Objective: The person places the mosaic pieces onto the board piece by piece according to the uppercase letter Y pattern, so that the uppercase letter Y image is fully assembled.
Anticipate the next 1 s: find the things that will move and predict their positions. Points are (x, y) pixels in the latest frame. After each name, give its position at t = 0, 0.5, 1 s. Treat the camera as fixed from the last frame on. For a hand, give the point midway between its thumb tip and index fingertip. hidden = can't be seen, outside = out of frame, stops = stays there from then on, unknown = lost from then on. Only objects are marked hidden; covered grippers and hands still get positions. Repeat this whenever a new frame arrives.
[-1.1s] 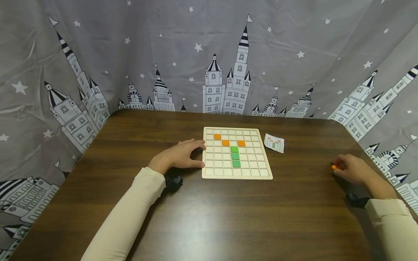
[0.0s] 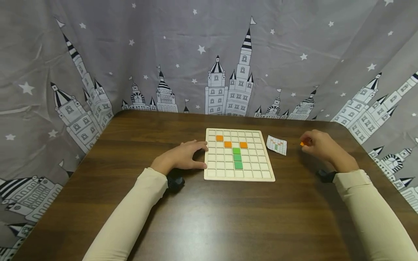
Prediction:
orange square mosaic tile: (303, 144) (260, 131) (249, 137)
right hand: (294, 145) (251, 133) (239, 139)

